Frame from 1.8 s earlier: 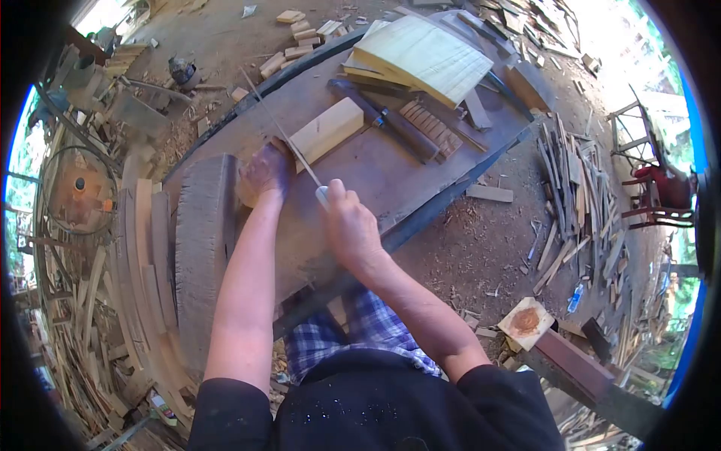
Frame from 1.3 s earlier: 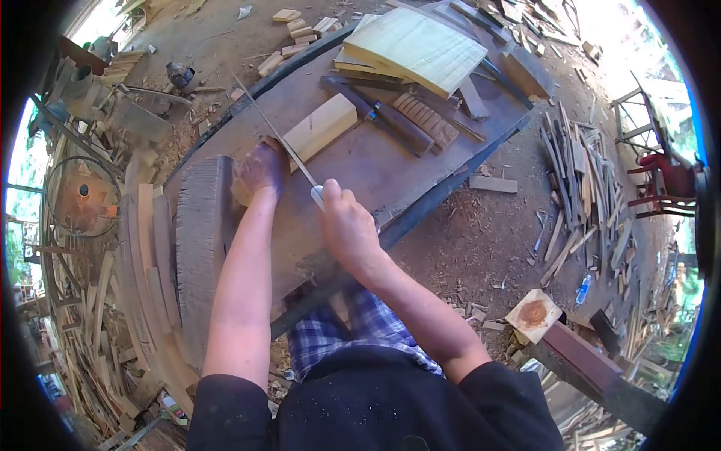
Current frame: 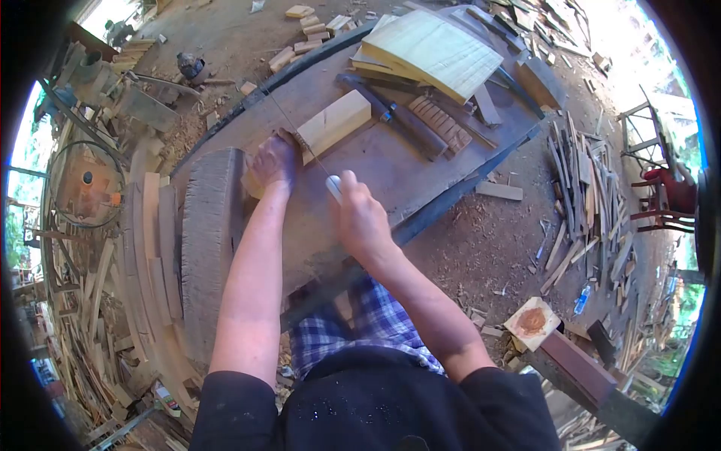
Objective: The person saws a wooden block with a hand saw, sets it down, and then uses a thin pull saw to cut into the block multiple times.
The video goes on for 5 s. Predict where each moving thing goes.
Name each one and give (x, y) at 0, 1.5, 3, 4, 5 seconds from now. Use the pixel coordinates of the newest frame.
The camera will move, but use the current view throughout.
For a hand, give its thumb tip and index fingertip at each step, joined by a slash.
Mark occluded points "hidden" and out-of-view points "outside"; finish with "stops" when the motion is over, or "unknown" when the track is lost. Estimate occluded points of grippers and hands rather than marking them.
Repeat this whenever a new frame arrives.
hand saw with pale handle: (304, 144) (316, 157) (338, 193) (410, 208) (195, 210)
pale rectangular wooden block: (309, 139) (306, 135) (310, 136) (304, 180) (195, 205)
left hand: (282, 128)/(283, 146) (278, 124)/(280, 144) (282, 126)/(284, 137) (307, 200)/(289, 181) (173, 210)/(181, 218)
right hand: (335, 200)/(346, 185) (357, 228)/(367, 215) (382, 292)/(396, 289) (449, 338)/(458, 332) (303, 263)/(294, 236)

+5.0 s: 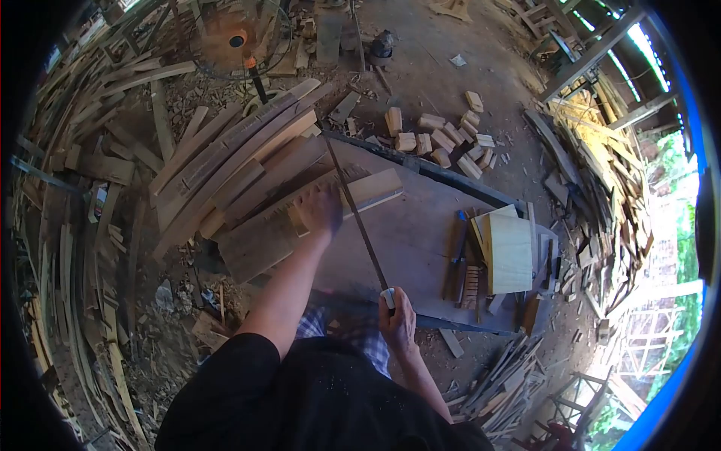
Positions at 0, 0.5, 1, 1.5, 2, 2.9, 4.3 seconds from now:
hand saw with pale handle: (357, 216) (358, 210) (357, 205) (354, 202) (380, 244) (384, 244) (374, 233)
right hand: (383, 301)/(393, 288) (386, 277)/(395, 271) (386, 263)/(394, 256) (381, 251)/(388, 244) (415, 307)/(423, 301) (420, 302)/(428, 295) (412, 289)/(418, 283)

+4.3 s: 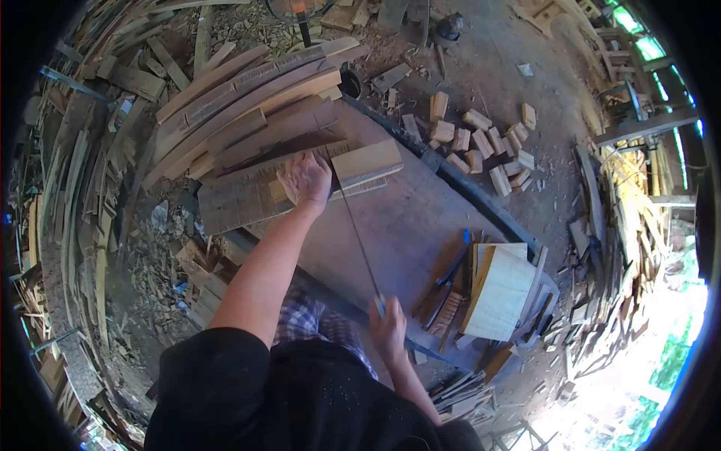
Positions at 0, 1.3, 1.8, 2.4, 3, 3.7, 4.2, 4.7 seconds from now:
hand saw with pale handle: (355, 228) (338, 177) (340, 179) (355, 228) (347, 208) (352, 225) (337, 162) (350, 227)
right hand: (374, 303)/(382, 299) (351, 237)/(362, 235) (352, 235)/(361, 230) (372, 294)/(382, 292) (361, 266)/(372, 255) (372, 306)/(382, 304) (341, 247)/(353, 241) (362, 308)/(373, 303)

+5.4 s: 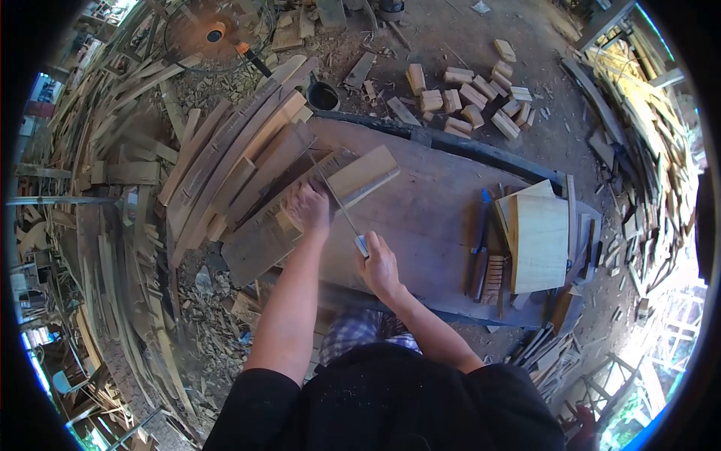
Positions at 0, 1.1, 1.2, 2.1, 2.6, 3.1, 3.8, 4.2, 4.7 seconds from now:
hand saw with pale handle: (337, 200) (323, 176) (321, 173) (363, 234) (370, 236) (352, 212) (333, 191) (320, 175) (454, 294)
right hand: (359, 252)/(366, 241) (356, 248)/(363, 238) (355, 245)/(363, 237) (405, 301)/(410, 289) (401, 292)/(408, 288) (393, 278)/(399, 273) (375, 254)/(383, 249) (360, 230)/(368, 228) (478, 367)/(486, 369)

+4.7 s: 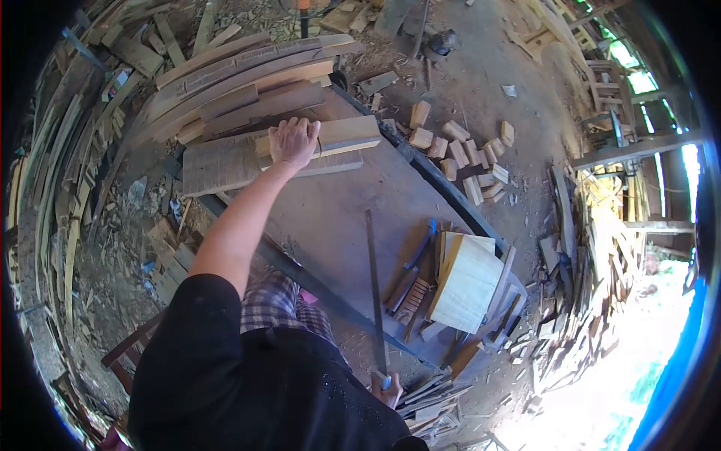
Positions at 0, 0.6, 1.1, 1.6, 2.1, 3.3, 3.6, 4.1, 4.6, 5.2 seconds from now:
hand saw with pale handle: (375, 295) (363, 262) (346, 216) (323, 188) (323, 170) (303, 166) (300, 152) (302, 163) (304, 165) (302, 141)
pale rectangular wooden block: (319, 140) (309, 152) (307, 156) (307, 160) (296, 148) stops
left hand: (312, 123)/(301, 130) (306, 169)/(305, 128) (306, 172)/(295, 141) (299, 173)/(295, 148) (292, 165)/(287, 145) (287, 129)/(285, 137) stops
right hand: (375, 374)/(383, 379) (368, 349)/(374, 349) (348, 307)/(356, 312) (330, 280)/(339, 284) (328, 263)/(337, 268) (314, 252)/(325, 249) (312, 241)/(323, 234) (311, 253)/(324, 241) (315, 249)/(327, 243) (310, 214)/(321, 213)

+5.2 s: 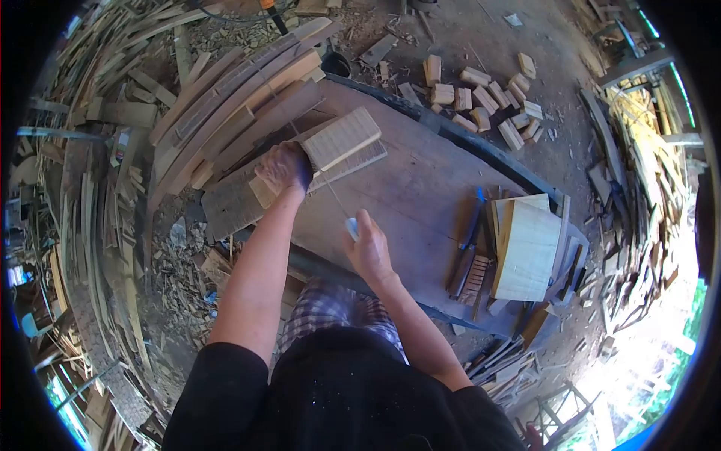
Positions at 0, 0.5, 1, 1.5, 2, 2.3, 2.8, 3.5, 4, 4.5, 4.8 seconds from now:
hand saw with pale handle: (310, 156) (330, 189) (327, 175) (322, 170) (315, 158) (324, 172) (307, 144) (325, 173) (311, 147) (304, 137) (308, 142)
right hand: (343, 230)/(355, 225) (363, 266)/(376, 264) (355, 251)/(369, 249) (354, 252)/(369, 253) (348, 237)/(363, 237) (353, 253)/(368, 253) (341, 226)/(355, 226) (353, 259)/(368, 258) (341, 224)/(355, 224) (331, 206)/(345, 204) (334, 218)/(348, 218)

